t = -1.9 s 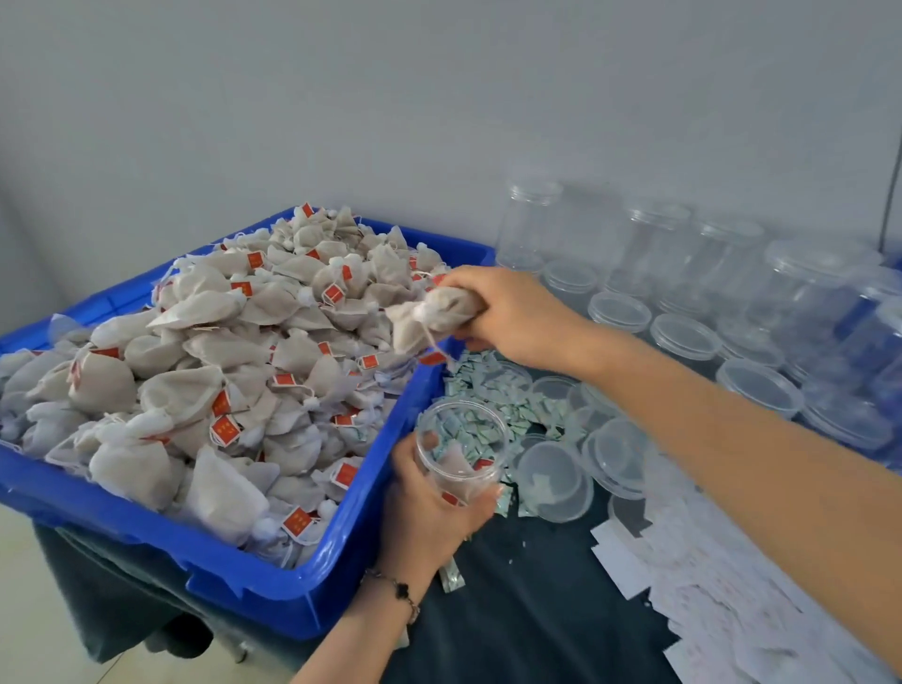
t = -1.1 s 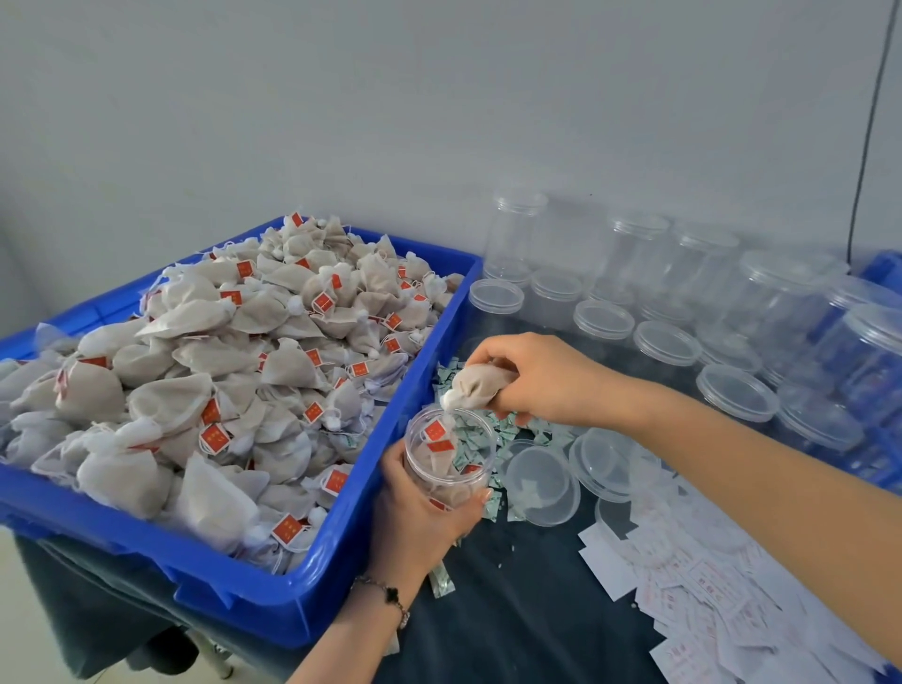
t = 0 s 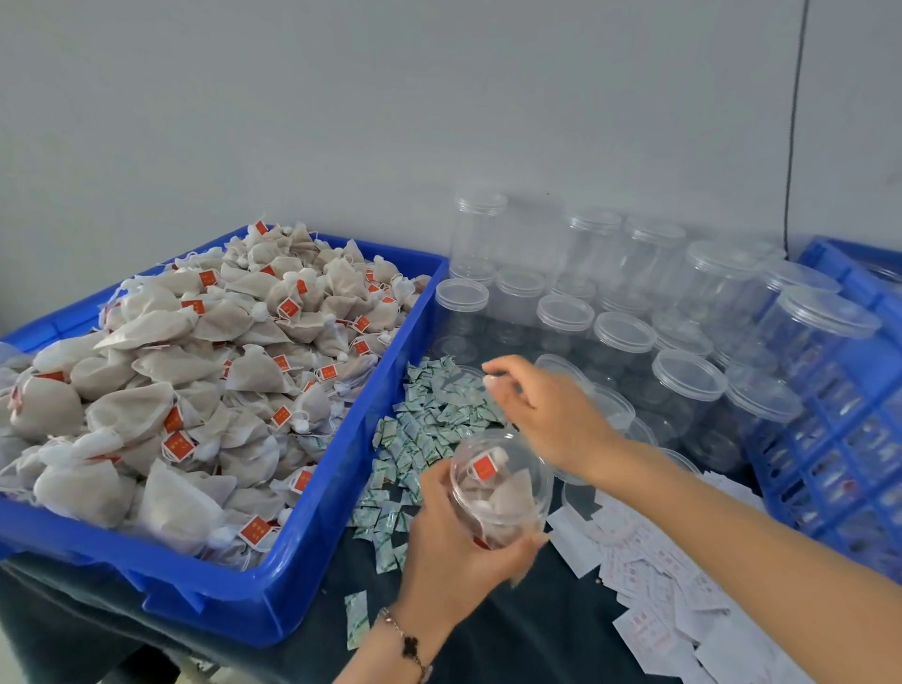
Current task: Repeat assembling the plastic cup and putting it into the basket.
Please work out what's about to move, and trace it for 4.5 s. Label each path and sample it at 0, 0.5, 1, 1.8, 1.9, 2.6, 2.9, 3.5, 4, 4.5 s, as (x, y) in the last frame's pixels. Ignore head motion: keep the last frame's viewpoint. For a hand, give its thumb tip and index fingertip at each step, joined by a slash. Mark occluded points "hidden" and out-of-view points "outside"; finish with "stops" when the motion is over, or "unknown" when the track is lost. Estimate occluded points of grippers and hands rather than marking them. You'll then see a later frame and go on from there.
clear plastic jar: (499, 488) (461, 474) (461, 473) (585, 522) (597, 520) (582, 515) (580, 510) (722, 492) outside outside
white tea bags with red tags: (500, 487) (463, 472) (464, 473) (579, 518) (591, 517) (580, 520) (621, 509) (732, 481) hidden hidden
small green sachet: hidden hidden (446, 409) (587, 521) (601, 519) (590, 513) hidden hidden hidden hidden
white printed paper slip: hidden hidden hidden hidden hidden (606, 486) (582, 517) (708, 499) hidden hidden
left hand: (543, 550)/(470, 460) (499, 526)/(433, 456) (497, 525)/(429, 453) (621, 589)/(560, 485) (635, 592)/(574, 485) (625, 577)/(543, 488) (624, 567)/(542, 482) (745, 553)/(662, 450) outside outside
right hand: (482, 377)/(477, 356) (428, 420)/(411, 402) (447, 400)/(439, 401) (662, 521)/(659, 487) (659, 548)/(671, 495) (638, 506)/(606, 477) (590, 542)/(581, 505) (714, 533)/(741, 440) outside outside

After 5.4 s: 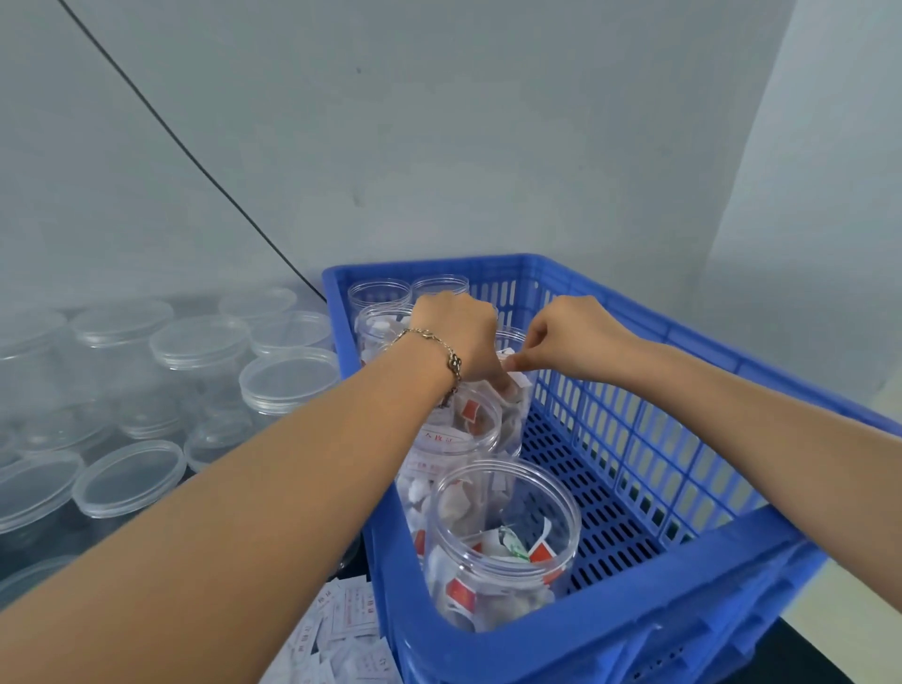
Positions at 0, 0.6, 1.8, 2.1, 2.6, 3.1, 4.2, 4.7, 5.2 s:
left hand: (517, 385)/(469, 350) (523, 388)/(464, 356) (185, 367)/(184, 376) outside outside outside outside outside outside
right hand: (496, 365)/(526, 368) (495, 366)/(522, 367) (511, 317)/(498, 328) (186, 316)/(145, 336) outside outside outside outside outside

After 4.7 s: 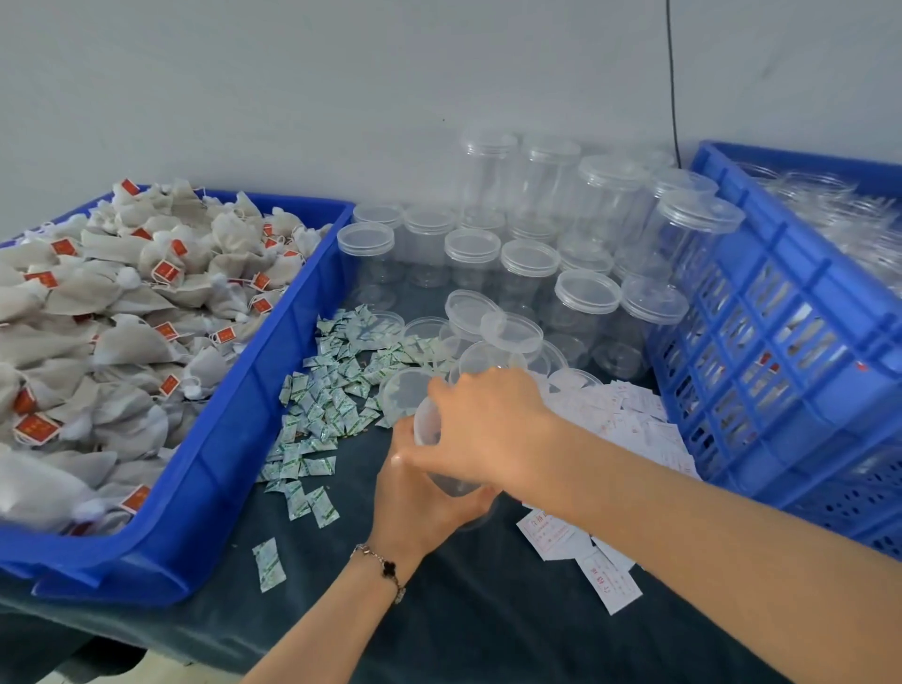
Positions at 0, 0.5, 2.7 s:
clear plastic jar: (448, 458) (447, 467) (338, 350)
clear round plastic lid: (448, 420) (450, 438) hidden
left hand: (499, 490)/(447, 422) (499, 492)/(440, 410) (375, 372)/(300, 336)
right hand: (396, 441)/(438, 394) (472, 462)/(402, 429) (239, 266)/(234, 266)

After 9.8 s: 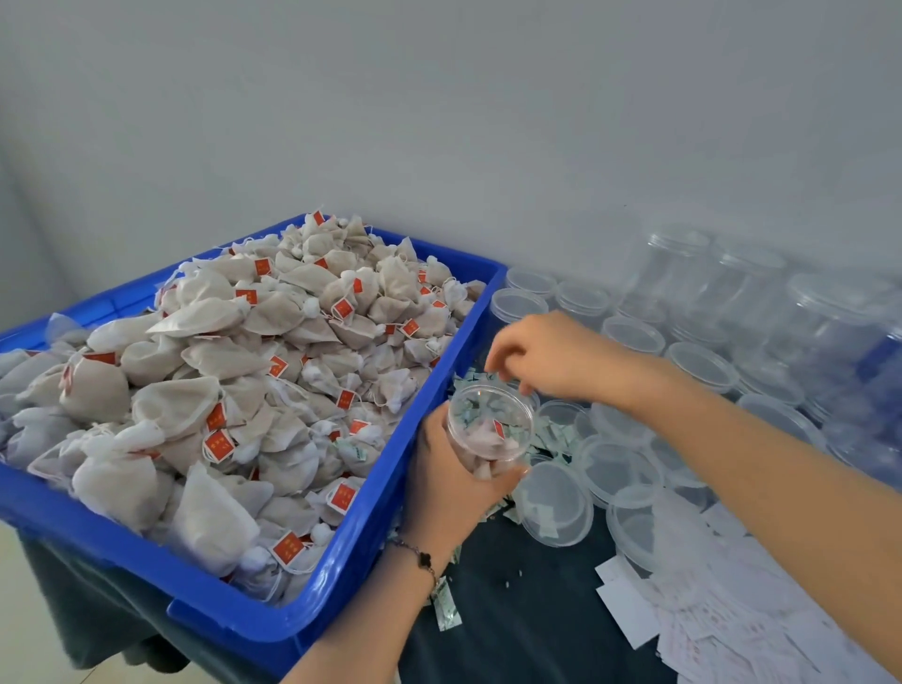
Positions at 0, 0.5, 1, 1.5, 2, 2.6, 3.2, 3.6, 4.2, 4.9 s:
clear plastic jar: (489, 430) (511, 519) (511, 515) (573, 548) (786, 636) (771, 630) (767, 629) (760, 629) (782, 635) outside
white tea bag with red tag: (486, 436) (506, 523) (508, 521) (573, 552) (777, 628) (764, 625) (762, 627) (757, 630) hidden hidden
small green sachet: hidden hidden (499, 397) hidden hidden hidden hidden hidden hidden outside
white printed paper slip: hidden hidden hidden hidden hidden hidden (882, 615) (852, 632) (774, 641) hidden
left hand: (532, 471)/(464, 402) (556, 588)/(485, 482) (554, 584)/(482, 486) (638, 628)/(559, 512) outside/(755, 574) outside/(732, 572) outside/(733, 577) outside/(728, 575) outside/(747, 570) unknown
right hand: (512, 356)/(481, 376) (485, 459)/(455, 449) (499, 407)/(499, 393) (711, 524)/(705, 509) outside/(753, 603) (812, 640)/(791, 638) (832, 597)/(883, 617) (794, 603)/(796, 602) (853, 627)/(857, 668) unknown

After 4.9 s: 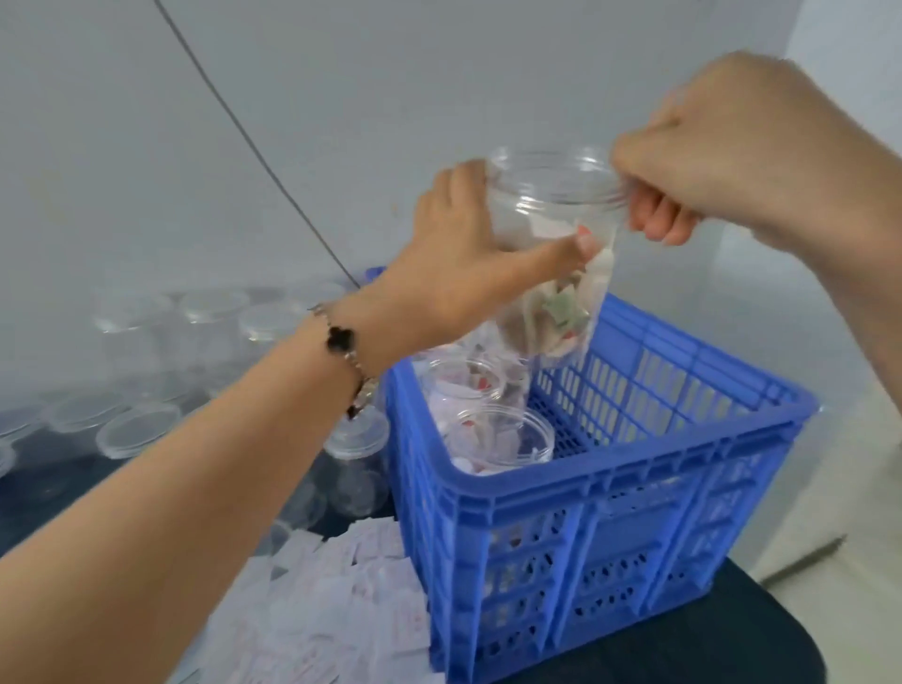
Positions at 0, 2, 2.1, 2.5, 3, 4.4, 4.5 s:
clear plastic jar with lid: (140, 355) (140, 355) (140, 355) (140, 355) (140, 355) (58, 387) (55, 468)
left hand: (604, 253)/(523, 197) (555, 350)/(551, 375) (583, 365)/(575, 390) (382, 326)/(391, 330) outside/(2, 490) (50, 388)/(15, 353) (49, 472)/(15, 429)
right hand: (636, 171)/(626, 225) (545, 407)/(541, 427) (554, 368)/(542, 381) (398, 300)/(387, 309) (118, 385)/(149, 400) (126, 394)/(133, 358) (116, 462)/(121, 429)

